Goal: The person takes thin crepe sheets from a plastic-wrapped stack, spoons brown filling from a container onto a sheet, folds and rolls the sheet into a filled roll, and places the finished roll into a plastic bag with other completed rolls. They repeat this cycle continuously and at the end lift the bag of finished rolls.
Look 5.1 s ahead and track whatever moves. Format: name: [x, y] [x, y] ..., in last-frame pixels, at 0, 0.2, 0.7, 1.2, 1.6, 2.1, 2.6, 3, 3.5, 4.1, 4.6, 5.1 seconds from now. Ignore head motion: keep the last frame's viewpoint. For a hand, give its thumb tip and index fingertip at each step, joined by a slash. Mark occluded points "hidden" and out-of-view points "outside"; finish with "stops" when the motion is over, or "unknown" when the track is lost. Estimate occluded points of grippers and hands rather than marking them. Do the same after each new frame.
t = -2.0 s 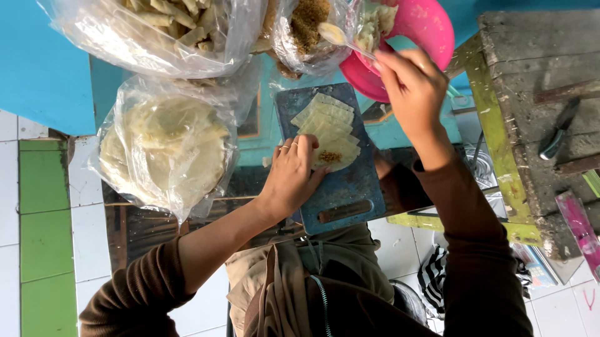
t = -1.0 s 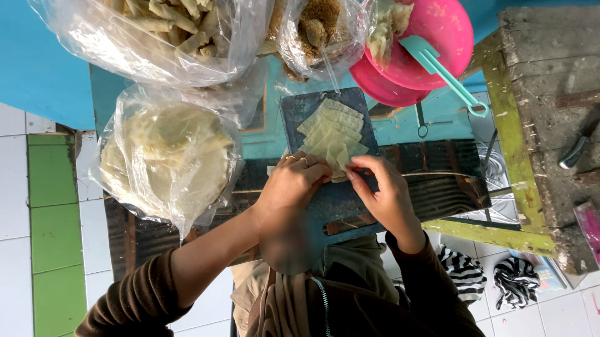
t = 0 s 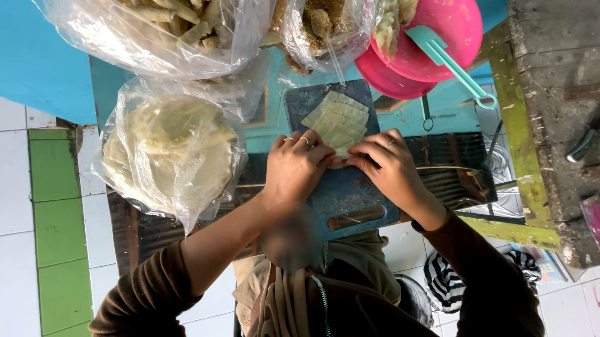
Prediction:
clear plastic spoon: [329, 47] [329, 47] [329, 47] [329, 47] [329, 47] [329, 47] [329, 47] [329, 47] [329, 47] [329, 47] [342, 30] [333, 31]
thin crepe sheet: [341, 152] [342, 150] [339, 153] [337, 141] [336, 128] [345, 130] [345, 130] [359, 117] hidden hidden hidden hidden
left hand: [337, 160]/[328, 154] [334, 152]/[323, 151] [335, 160]/[328, 149] [327, 136]/[311, 129] [321, 148]/[310, 133] [325, 145]/[314, 139] [320, 149]/[327, 133] [322, 149]/[329, 134] [323, 145]/[327, 133] [332, 149]/[323, 141] [330, 148]/[321, 141] [328, 149]/[321, 145]
right hand: [352, 162]/[356, 152] [350, 149]/[358, 142] [344, 158]/[346, 148] [345, 137]/[345, 129] [355, 141]/[338, 116] [376, 128]/[375, 110] [371, 108]/[373, 92] [373, 124]/[371, 102] outside [338, 83]/[350, 55] [362, 52]/[364, 42] [358, 57]/[358, 47]

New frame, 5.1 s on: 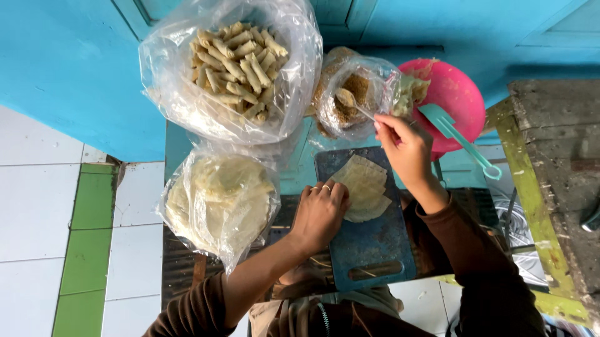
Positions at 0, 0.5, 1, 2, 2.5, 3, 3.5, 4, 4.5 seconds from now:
clear plastic spoon: [359, 109] [352, 127] [346, 129] [366, 106] [367, 116] [370, 200] [369, 210] [369, 199] [360, 119]
left hand: [348, 201]/[341, 196] [343, 223]/[339, 214] [342, 215]/[335, 209] [351, 208]/[344, 191] [347, 209]/[340, 192] [338, 204]/[335, 186] [348, 219]/[333, 190] [351, 221]/[331, 192] [347, 218]/[327, 190]
right hand: [378, 124]/[378, 116] [361, 159]/[363, 146] [345, 153]/[349, 137] [369, 104]/[361, 102] [382, 112]/[373, 111] [392, 194]/[382, 191] [387, 208]/[379, 205] [390, 199]/[382, 195] [363, 127]/[377, 115]

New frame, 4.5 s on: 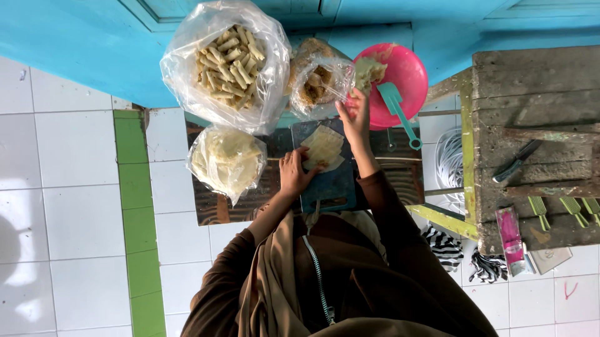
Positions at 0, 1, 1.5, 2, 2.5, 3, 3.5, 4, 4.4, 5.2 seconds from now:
thin crepe sheet: [324, 161] [318, 162] [321, 157] [321, 159] [320, 158] [322, 152] [325, 148] [330, 149] [310, 102] hidden
left hand: [324, 166]/[309, 144] [318, 168]/[317, 158] [317, 160]/[318, 156] [318, 160]/[315, 156] [316, 157]/[314, 156] [318, 151]/[314, 148] [321, 144]/[313, 140] [317, 154]/[311, 148] [317, 153]/[312, 146] [322, 157]/[315, 149]
right hand: [337, 96]/[352, 83] [324, 166]/[324, 160] [321, 157]/[330, 153] [326, 158]/[324, 154] [321, 163]/[322, 157] [322, 154]/[323, 150] [328, 146]/[327, 142] [342, 154]/[336, 146] [320, 104]/[317, 99] [327, 95]/[330, 85]

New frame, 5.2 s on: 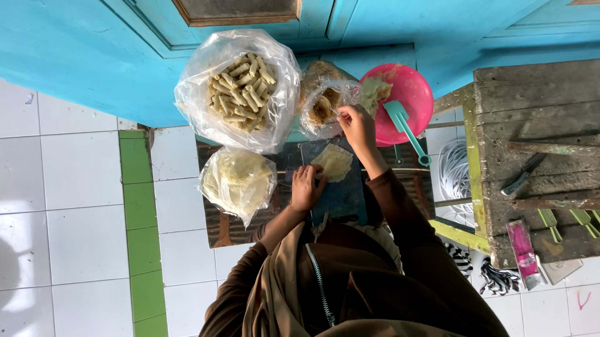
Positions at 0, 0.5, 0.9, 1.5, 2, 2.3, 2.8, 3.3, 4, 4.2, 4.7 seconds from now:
clear plastic spoon: [333, 110] [327, 120] [335, 128] [341, 172] [340, 171] [342, 174] [332, 113] stops
right hand: [333, 113]/[336, 103] [327, 117]/[326, 111] [341, 135]/[338, 129] [350, 176]/[349, 170] [354, 177]/[352, 170] [353, 176]/[350, 169] [339, 114]/[344, 103] [338, 168]/[344, 164] [331, 175]/[331, 168] [331, 167]/[334, 162] [334, 167]/[330, 163]

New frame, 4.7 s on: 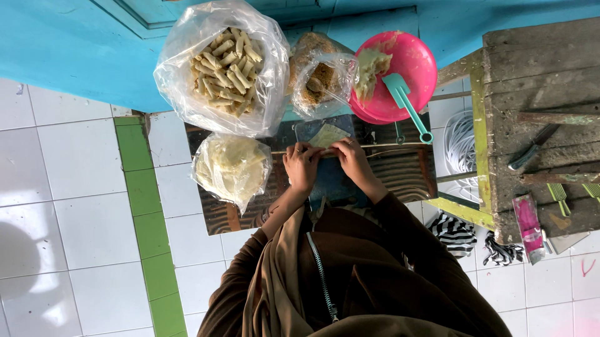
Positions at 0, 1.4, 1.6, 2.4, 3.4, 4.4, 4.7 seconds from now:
clear plastic spoon: [325, 92] [325, 92] [325, 92] [325, 92] [330, 85] [340, 115] [342, 145]
thin crepe sheet: [326, 150] [327, 152] [331, 153] [344, 145] hidden hidden hidden
left hand: [325, 150]/[322, 146] [321, 153]/[323, 149] [325, 153]/[322, 148] [321, 146]/[315, 141] [326, 149]/[316, 139] [325, 147]/[314, 135] [335, 149]/[315, 132]
right hand: [334, 147]/[329, 143] [331, 155]/[332, 150] [331, 155]/[333, 150] [348, 146]/[343, 140] [335, 90]/[336, 83] [347, 120]/[344, 115] [351, 147]/[348, 141]

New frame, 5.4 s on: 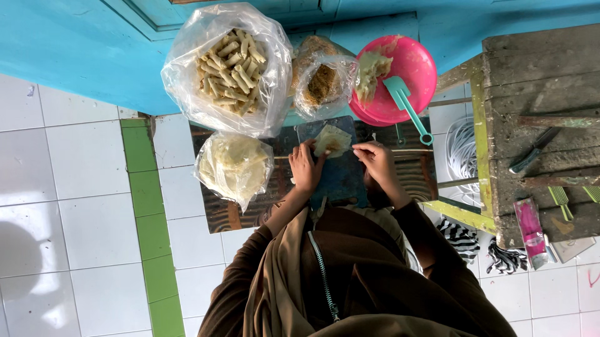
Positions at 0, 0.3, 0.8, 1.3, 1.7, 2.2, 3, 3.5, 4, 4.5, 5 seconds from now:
clear plastic spoon: [341, 150] [343, 125] [330, 98] stops
left hand: [332, 148]/[315, 134] [328, 148]/[315, 135] [329, 160]/[323, 143] [325, 153]/[325, 149] [328, 156]/[327, 153] [324, 145]/[322, 142] [327, 145]/[323, 144] [324, 145]/[323, 143] [327, 149]/[325, 148] [326, 142]/[317, 136] [323, 142]/[316, 137]
right hand: [352, 148]/[351, 143] [351, 125]/[348, 120] [344, 116]/[350, 112] [343, 157]/[344, 154] [339, 153]/[342, 149] [332, 145]/[336, 143] [333, 142]/[338, 135] [332, 144]/[333, 139] [332, 148]/[337, 144] [335, 144]/[334, 140] [343, 146]/[335, 140]

